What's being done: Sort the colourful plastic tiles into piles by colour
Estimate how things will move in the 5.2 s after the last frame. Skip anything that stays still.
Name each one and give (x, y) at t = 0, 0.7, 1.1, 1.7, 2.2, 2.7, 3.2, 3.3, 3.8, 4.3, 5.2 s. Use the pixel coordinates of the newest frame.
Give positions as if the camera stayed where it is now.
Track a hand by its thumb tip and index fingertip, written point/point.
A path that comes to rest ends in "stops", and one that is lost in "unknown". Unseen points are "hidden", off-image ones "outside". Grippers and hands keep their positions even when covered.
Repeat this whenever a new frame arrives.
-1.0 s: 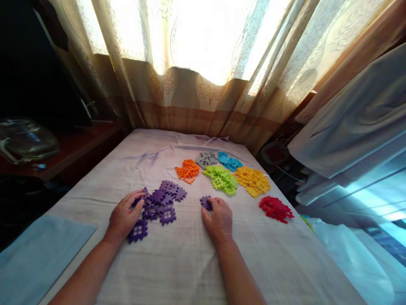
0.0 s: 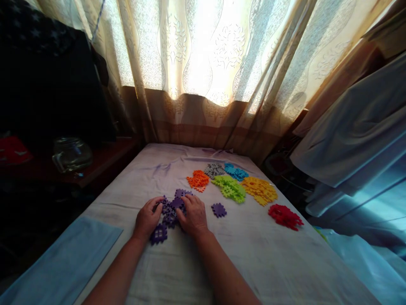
solid purple square tile: (178, 202) (210, 198) (220, 204) stops
right hand: (179, 210)/(180, 199) (210, 204)/(212, 197) (223, 206)/(223, 201) (223, 203)/(223, 204) (224, 201)/(223, 203) (224, 199)/(222, 200) (227, 199)/(224, 198) (227, 199)/(224, 199) (223, 200)/(220, 199) (222, 200)/(219, 200) (187, 216)/(186, 207)

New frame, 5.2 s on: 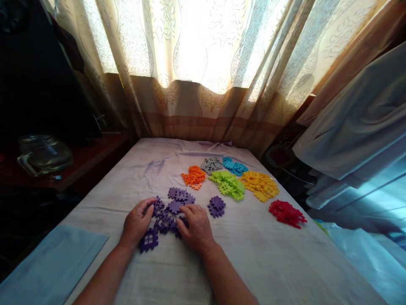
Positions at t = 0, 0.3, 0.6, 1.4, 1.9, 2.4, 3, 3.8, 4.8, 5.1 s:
solid purple square tile: (175, 207) (175, 207) (175, 207) (175, 207) (175, 207) (173, 207) (176, 208) (212, 202) stops
right hand: (180, 219)/(178, 208) (193, 210)/(194, 198) (193, 211)/(192, 199) (193, 211)/(191, 202) (193, 211)/(190, 205) (174, 213)/(177, 207) (177, 214)/(178, 205) (215, 207)/(213, 200) (185, 208)/(184, 205) (188, 210)/(188, 202)

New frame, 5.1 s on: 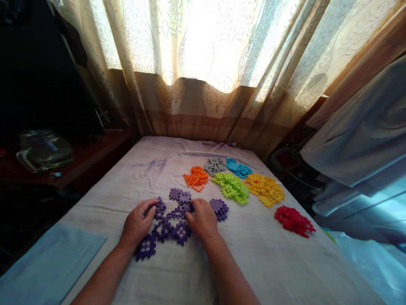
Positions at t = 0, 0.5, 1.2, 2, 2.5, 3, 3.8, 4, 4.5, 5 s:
solid purple square tile: (189, 206) (188, 207) (225, 209) (225, 208) (225, 208) (225, 208) (225, 208) (225, 208) hidden hidden
purple four-pane window tile: (184, 197) (184, 197) (184, 197) (183, 203) (196, 198) (211, 202) (210, 203) (210, 203) hidden hidden
purple triangular frame tile: (177, 213) (177, 213) (177, 213) (177, 213) (177, 213) (177, 213) (174, 220) (177, 215) (209, 197) (215, 203)
left hand: (154, 207)/(158, 202) (155, 206)/(158, 202) (155, 207)/(158, 202) (155, 207)/(159, 203) (155, 207)/(158, 202) (155, 207)/(158, 202) (155, 207)/(159, 202) (157, 207)/(159, 203) (176, 249)/(178, 212) (169, 229)/(168, 203)
right hand: (189, 212)/(189, 204) (196, 206)/(190, 201) (232, 204)/(227, 203) (188, 211)/(184, 206) (195, 205)/(197, 200) (211, 204)/(212, 201) (179, 222)/(179, 214) (182, 219)/(182, 213) (210, 200)/(212, 198) (217, 199)/(218, 199)

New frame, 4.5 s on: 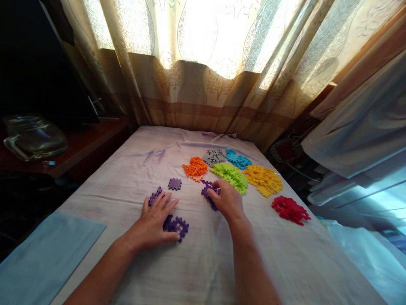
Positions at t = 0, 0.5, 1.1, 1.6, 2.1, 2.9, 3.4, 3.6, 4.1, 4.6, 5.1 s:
purple four-pane window tile: (180, 227) (181, 214) (178, 212) (189, 204) (211, 198) hidden hidden hidden hidden hidden hidden
purple triangular frame tile: (164, 214) (165, 212) (166, 205) (168, 205) (168, 205) (186, 201) (217, 198) hidden hidden hidden hidden
purple square frame tile: hidden hidden (160, 208) (163, 206) (163, 206) (163, 206) (163, 206) (163, 206) (168, 197) (178, 197) (228, 184)
purple four-pane window tile: (148, 233) (148, 233) (148, 233) (148, 233) (148, 233) (148, 233) (148, 233) (151, 228) (160, 210) (163, 208) (163, 208)
purple four-pane window tile: (158, 194) (159, 192) (162, 189) (168, 186) stops
purple square frame tile: hidden hidden hidden hidden hidden hidden (154, 194) (154, 194) (157, 190) (160, 188) (160, 188)
left hand: (175, 236)/(177, 202) (168, 217)/(167, 192) (166, 210)/(162, 188) (165, 212)/(165, 193) (166, 212)/(167, 200) (172, 215)/(171, 191) (155, 197)/(154, 187) (150, 222)/(151, 191) (157, 218)/(156, 190) (161, 221)/(161, 191) (161, 217)/(161, 191)
right hand: (209, 190)/(211, 188) (216, 189)/(217, 189) (180, 223)/(185, 208) (192, 211)/(195, 202) (215, 204)/(213, 197) (196, 201)/(193, 205) (225, 193)/(222, 199) (227, 191)/(225, 196) (198, 196)/(194, 196) (177, 206)/(175, 202) (229, 190)/(227, 190)

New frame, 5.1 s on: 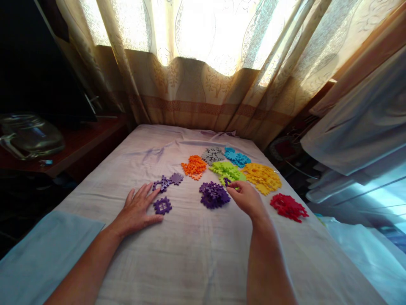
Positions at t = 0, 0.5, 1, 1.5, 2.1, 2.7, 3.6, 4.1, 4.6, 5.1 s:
purple square frame tile: (226, 182) (220, 197) hidden hidden hidden hidden hidden hidden hidden hidden
purple four-pane window tile: (162, 206) (163, 204) (176, 206) (206, 186) (215, 190) hidden hidden hidden hidden hidden
purple four-pane window tile: (165, 181) (165, 181) (165, 181) (165, 181) (165, 181) (171, 190) (193, 185) (216, 192) hidden hidden
purple square frame tile: (159, 186) (159, 186) (159, 186) (159, 186) (160, 186) (172, 198) (176, 199) (178, 202) (177, 201) (182, 201)
left hand: (160, 215)/(160, 189) (161, 212)/(159, 199) (172, 214)/(172, 196) (172, 212)/(171, 189) (158, 199)/(158, 187) (165, 206)/(169, 203) (166, 208)/(171, 201) (166, 207)/(171, 204) stops
right hand: (227, 188)/(226, 188) (228, 197)/(227, 202) (193, 197)/(193, 194) (211, 183)/(210, 181) (223, 183)/(221, 186) (182, 196)/(178, 189) (198, 192)/(197, 192) (220, 191)/(220, 195) (178, 209)/(180, 202) (191, 200)/(190, 197)

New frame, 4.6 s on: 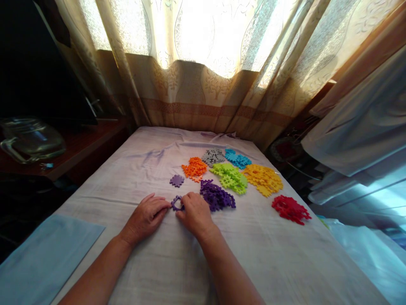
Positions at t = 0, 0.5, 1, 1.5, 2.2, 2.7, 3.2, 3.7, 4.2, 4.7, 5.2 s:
purple square frame tile: (178, 203) (183, 204) (180, 204) (183, 200) (201, 195) hidden hidden hidden hidden hidden hidden
solid purple square tile: (177, 180) (177, 180) (177, 180) (177, 180) (177, 180) (177, 180) (172, 184) (209, 194) stops
left hand: (166, 210)/(171, 207) (167, 210)/(170, 207) (166, 210)/(170, 206) (166, 209)/(170, 205) (166, 208)/(169, 206) (147, 194)/(151, 189) (148, 193)/(151, 188) (148, 193)/(152, 189) stops
right hand: (178, 212)/(181, 205) (191, 203)/(190, 199) (181, 209)/(182, 202) (184, 207)/(187, 199) (202, 197)/(201, 192) (170, 207)/(168, 193) (170, 189)/(174, 183) (208, 202)/(211, 192) (249, 193)/(249, 186) (269, 201)/(268, 197) (257, 199)/(258, 190)

